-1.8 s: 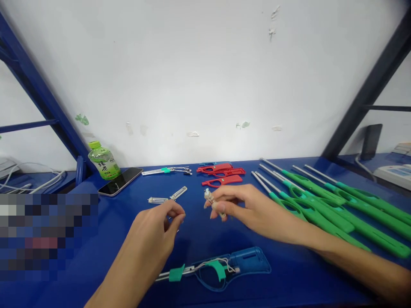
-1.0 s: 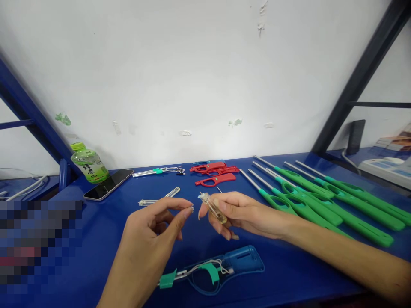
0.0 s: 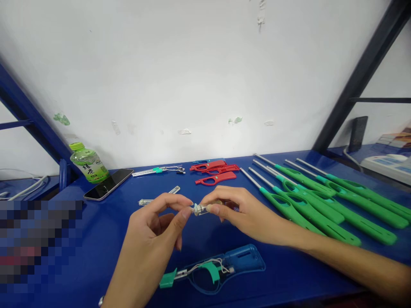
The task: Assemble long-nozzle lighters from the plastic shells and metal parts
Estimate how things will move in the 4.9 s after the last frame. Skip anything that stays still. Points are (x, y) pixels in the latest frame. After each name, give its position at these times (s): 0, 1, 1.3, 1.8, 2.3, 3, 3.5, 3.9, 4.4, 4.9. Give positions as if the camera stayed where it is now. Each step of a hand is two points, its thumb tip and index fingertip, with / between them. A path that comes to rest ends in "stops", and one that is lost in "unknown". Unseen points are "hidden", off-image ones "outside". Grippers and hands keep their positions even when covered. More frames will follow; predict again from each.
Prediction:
clear gas cartridge: (205, 209) (206, 221) (206, 224) (210, 217) (229, 227) (231, 247) (234, 276) (236, 276) (233, 264) (230, 255)
blue lighter body with long metal nozzle: (191, 269) (191, 269) (191, 269) (191, 269) (208, 267) (208, 271) (209, 270) (209, 270) (211, 270) (212, 267)
small metal valve lever: (193, 208) (199, 222) (200, 226) (204, 217) (225, 231) (226, 257) (232, 292) (233, 292) (230, 276) (225, 265)
left hand: (195, 203)/(190, 207) (197, 217)/(173, 238) (200, 222)/(171, 244) (205, 209)/(197, 207) (208, 251)/(217, 252) (201, 254)/(206, 272) (199, 253)/(205, 270) (197, 253)/(203, 270) (196, 255)/(200, 276) (200, 268)/(203, 282)
right hand: (205, 208)/(199, 211) (225, 210)/(199, 212) (225, 210)/(201, 216) (213, 218)/(205, 215) (228, 253)/(229, 244) (227, 251)/(229, 255) (223, 248)/(230, 263) (225, 249)/(232, 263) (232, 243)/(230, 257) (228, 240)/(223, 250)

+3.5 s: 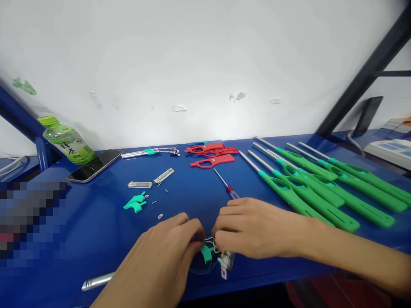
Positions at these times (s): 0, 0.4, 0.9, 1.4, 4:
clear gas cartridge: (227, 258) (229, 258) (227, 246) (223, 238) (218, 228)
small metal valve lever: (224, 274) (225, 274) (222, 258) (218, 247) (214, 235)
left hand: (191, 235)/(197, 251) (189, 236)/(195, 252) (188, 237)/(192, 258) (192, 250)/(195, 262) (191, 263)/(204, 248)
right hand: (217, 231)/(223, 245) (218, 233)/(225, 246) (226, 226)/(223, 239) (222, 223)/(217, 233) (210, 220)/(204, 226)

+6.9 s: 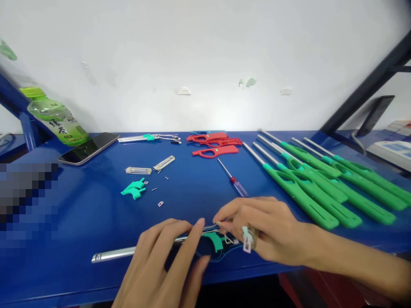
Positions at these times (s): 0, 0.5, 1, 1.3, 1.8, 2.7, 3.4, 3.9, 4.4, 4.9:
clear gas cartridge: (250, 236) (260, 230) (257, 225) (270, 203) (253, 223) (250, 226) (238, 230) (237, 232) (248, 231) (240, 233)
small metal valve lever: (247, 246) (259, 239) (256, 235) (264, 202) (236, 230) (231, 230) (228, 231) stops
left hand: (192, 249)/(204, 222) (187, 241)/(201, 224) (207, 233)/(220, 232) (206, 235)/(221, 225) (204, 236)/(222, 225) (206, 241)/(225, 229) (212, 239)/(225, 235) (204, 241)/(223, 233) (209, 234)/(220, 229) (208, 236)/(220, 233)
right hand: (229, 224)/(234, 242) (231, 223)/(246, 241) (231, 223)/(244, 235) (255, 211)/(259, 210) (242, 228)/(243, 225) (239, 230)/(242, 229) (237, 238)/(236, 230) (237, 240)/(236, 232) (243, 233)/(237, 230) (245, 234)/(237, 234)

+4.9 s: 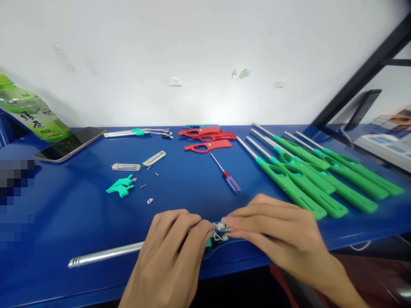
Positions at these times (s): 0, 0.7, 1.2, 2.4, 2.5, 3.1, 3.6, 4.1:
left hand: (199, 233)/(210, 229) (195, 235)/(211, 231) (197, 238)/(215, 230) (175, 241)/(192, 229) (174, 241)/(190, 230) (175, 253)/(200, 230) (174, 257)/(204, 228) (184, 256)/(205, 225)
right hand: (235, 230)/(227, 230) (236, 229)/(226, 226) (233, 231)/(225, 227) (233, 223)/(223, 220) (233, 224)/(222, 222) stops

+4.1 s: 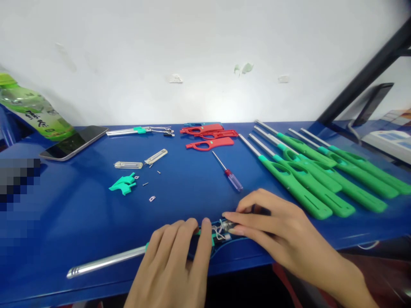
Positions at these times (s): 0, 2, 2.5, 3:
right hand: (238, 228)/(223, 222) (241, 224)/(227, 226) (266, 230)/(229, 228) (254, 233)/(232, 240)

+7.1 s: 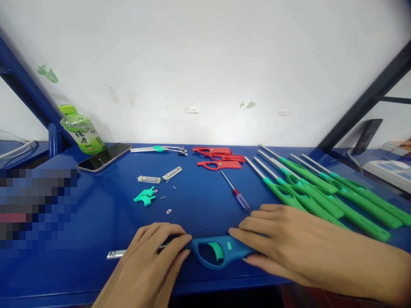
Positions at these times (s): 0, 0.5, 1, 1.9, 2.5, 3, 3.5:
blue lighter body with long metal nozzle: (192, 244) (191, 245) (191, 246) (191, 244) (196, 245) (199, 256) (200, 256)
blue plastic shell cover: (227, 248) (226, 250) (224, 251) (226, 249) (230, 249) (234, 257) (233, 251)
left hand: (180, 247)/(192, 239) (182, 251)/(191, 240) (169, 260)/(185, 242) (178, 254)/(184, 242) (167, 260)/(197, 232) unknown
right hand: (243, 261)/(231, 241) (241, 263)/(235, 245) (243, 257)/(227, 234) (247, 261)/(225, 232) (248, 262)/(232, 241) (257, 273)/(239, 254) (254, 264)/(237, 246)

